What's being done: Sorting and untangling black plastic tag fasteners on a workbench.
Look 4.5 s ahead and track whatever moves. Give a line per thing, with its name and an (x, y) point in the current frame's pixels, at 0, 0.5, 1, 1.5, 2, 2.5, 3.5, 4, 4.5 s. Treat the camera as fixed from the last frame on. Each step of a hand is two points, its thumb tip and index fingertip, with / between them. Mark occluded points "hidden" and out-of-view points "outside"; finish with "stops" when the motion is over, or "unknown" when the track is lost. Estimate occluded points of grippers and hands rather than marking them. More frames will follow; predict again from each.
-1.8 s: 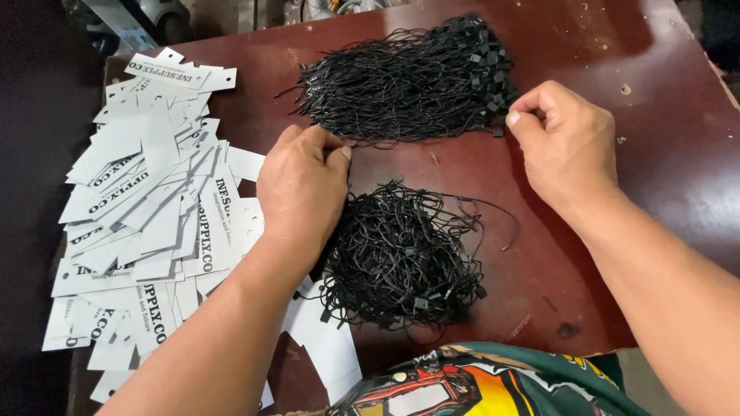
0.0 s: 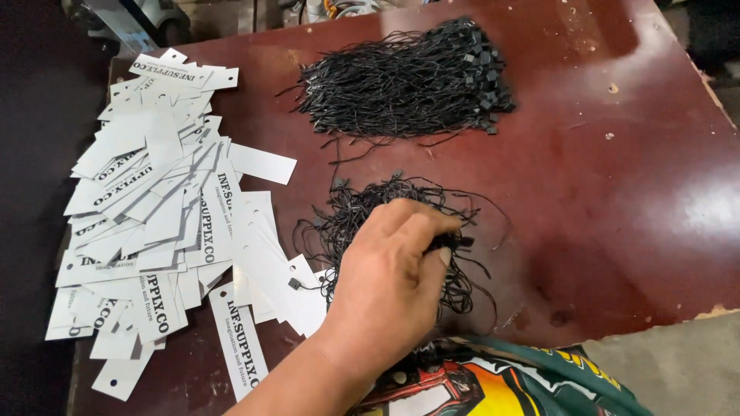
black string tag fastener: hidden (525, 171) (499, 134) (428, 138) (420, 137) hidden hidden hidden hidden
black string tag fastener: hidden hidden hidden hidden hidden hidden (508, 207) (542, 207) (548, 122)
left hand: (433, 245)/(451, 221) (449, 210)/(453, 229) (355, 184)/(358, 204) (321, 161)/(331, 166) (326, 149)/(328, 156) (341, 174)/(340, 159) (517, 229)/(519, 219) (509, 295)/(477, 200) (407, 217)/(417, 193)

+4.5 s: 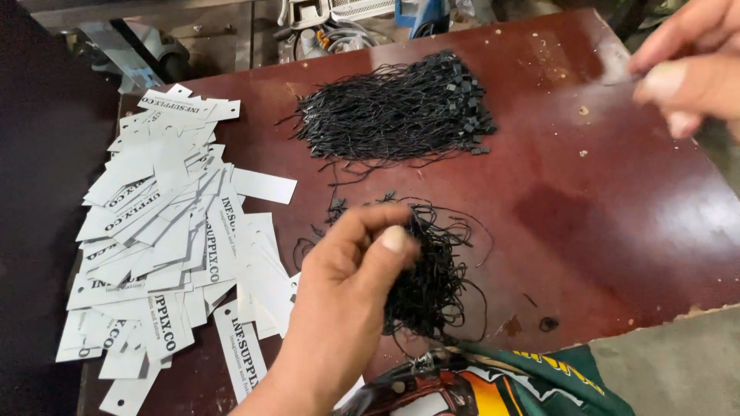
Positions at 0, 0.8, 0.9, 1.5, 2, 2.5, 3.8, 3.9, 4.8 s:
black string tag fastener: (520, 148) (417, 153) (415, 158) (409, 166) hidden hidden hidden hidden hidden
black string tag fastener: hidden hidden hidden hidden hidden (467, 236) (538, 226) (538, 222) (542, 189)
tangled clump of black tag fasteners: (395, 266) (395, 266) (395, 266) (395, 266) (395, 266) (398, 266) (388, 258) (384, 257) (398, 265)
left hand: (400, 235)/(409, 213) (336, 169)/(337, 174) (339, 172)/(341, 177) (338, 172)/(339, 178) (401, 232)/(385, 221) (404, 250)/(387, 234) (488, 263)/(470, 279) (490, 261)/(470, 277) (457, 252)/(466, 256)
right hand: (649, 82)/(640, 65) (495, 134)/(493, 135) (490, 140)/(488, 142) (482, 164)/(472, 170) (461, 247)/(454, 243) (485, 235)/(478, 235) (567, 209)/(563, 184) unknown

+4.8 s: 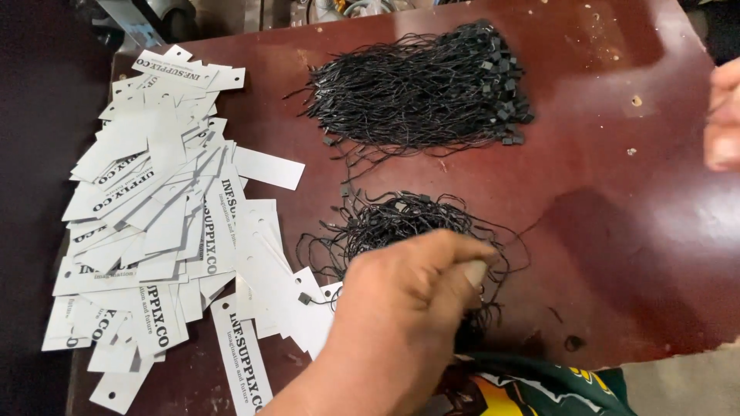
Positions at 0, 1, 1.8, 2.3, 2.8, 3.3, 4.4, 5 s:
black string tag fastener: (584, 191) (424, 139) hidden hidden hidden hidden hidden hidden
black string tag fastener: hidden hidden hidden hidden hidden hidden (509, 271) (603, 249)
tangled clump of black tag fasteners: (410, 263) (410, 263) (410, 263) (428, 279) (431, 278) (435, 282) (434, 285) (428, 283)
left hand: (483, 264)/(491, 269) (337, 146)/(340, 146) (410, 254)/(401, 228) (397, 268)/(401, 259) (396, 250)/(406, 236) (402, 235)/(414, 226) (388, 264)/(402, 260) (480, 297)/(459, 274)
right hand: (683, 120)/(677, 108) (515, 124)/(509, 121) (480, 257)/(466, 238) (482, 255)/(476, 247) (490, 245)/(486, 231) (436, 291)/(432, 273) (535, 270)/(556, 266) (692, 235)/(679, 214)

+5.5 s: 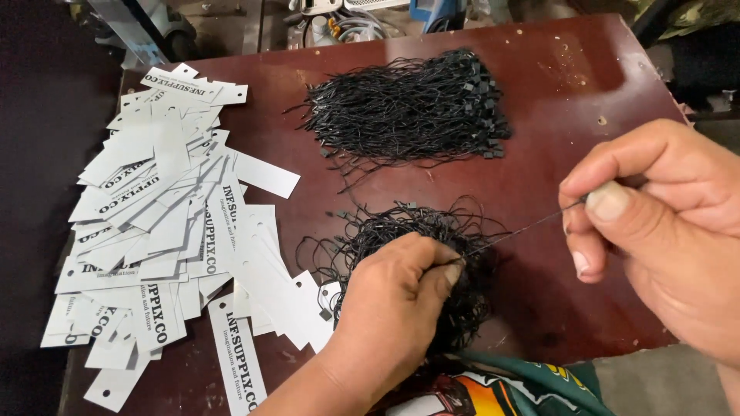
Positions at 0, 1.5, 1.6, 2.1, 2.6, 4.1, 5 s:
black string tag fastener: (520, 230) (434, 160) (432, 156) (425, 145) (427, 144) hidden hidden
black string tag fastener: hidden hidden hidden hidden hidden (478, 205) (449, 165)
left hand: (453, 268)/(457, 270) (342, 176)/(341, 181) (343, 166)/(343, 173) (341, 152)/(341, 156) (332, 148)/(334, 148) (409, 207)/(391, 159) (352, 185)/(358, 194)
right hand: (603, 192)/(584, 184) (524, 143)/(528, 138) (516, 141)/(520, 141) (509, 133)/(507, 134) (524, 133)/(516, 128) (503, 193)/(495, 185) (545, 150)/(547, 149)

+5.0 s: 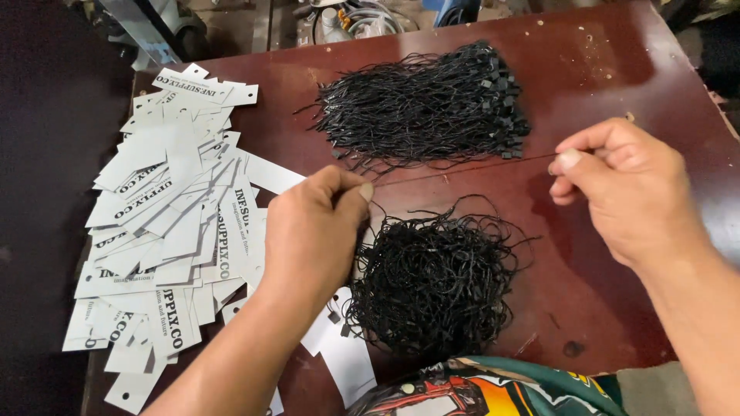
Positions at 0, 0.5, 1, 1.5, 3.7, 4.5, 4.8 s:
black string tag fastener: (462, 170) (439, 146) (430, 153) hidden hidden hidden hidden
black string tag fastener: hidden hidden hidden hidden (568, 142) (509, 185) (505, 178)
tangled clump of black tag fasteners: (430, 284) (430, 284) (430, 284) (431, 286) (428, 279) (424, 280) (407, 281)
left hand: (362, 191)/(368, 201) (350, 158)/(353, 160) (346, 161)/(347, 161) (405, 232)/(404, 214) (438, 261)/(472, 204) (468, 255)/(468, 272) (408, 236)/(415, 240)
right hand: (564, 153)/(566, 151) (529, 128)/(528, 126) (514, 133)/(513, 130) (475, 232)/(462, 223) (698, 135)/(678, 37) (569, 119)/(571, 105) (613, 120)/(624, 106)

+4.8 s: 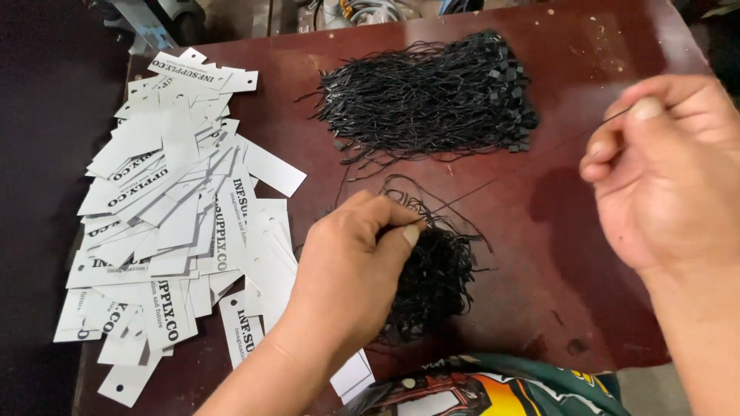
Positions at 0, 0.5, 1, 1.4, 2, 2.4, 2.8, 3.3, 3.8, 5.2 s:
black string tag fastener: (515, 170) (506, 202) (507, 180) (545, 166) (507, 174) (450, 133) (446, 132) (438, 136) hidden hidden
tangled clump of black tag fasteners: (410, 275) (446, 286) stops
left hand: (412, 228)/(419, 233) (491, 273)/(471, 219) (473, 233)/(451, 192) (508, 244)/(513, 257) (439, 208)/(443, 225) (344, 143)/(350, 158) (343, 141)/(346, 152) (346, 143)/(346, 149) (345, 160)/(352, 144) (490, 234)/(471, 170)
right hand: (628, 111)/(641, 97) (534, 176)/(531, 169) (539, 153)/(534, 151) (600, 109)/(606, 101) (569, 146)/(574, 134) (549, 120)/(553, 116) (544, 117)/(541, 116) (530, 121)/(525, 118) (558, 120)/(548, 105) (517, 208)/(500, 190)

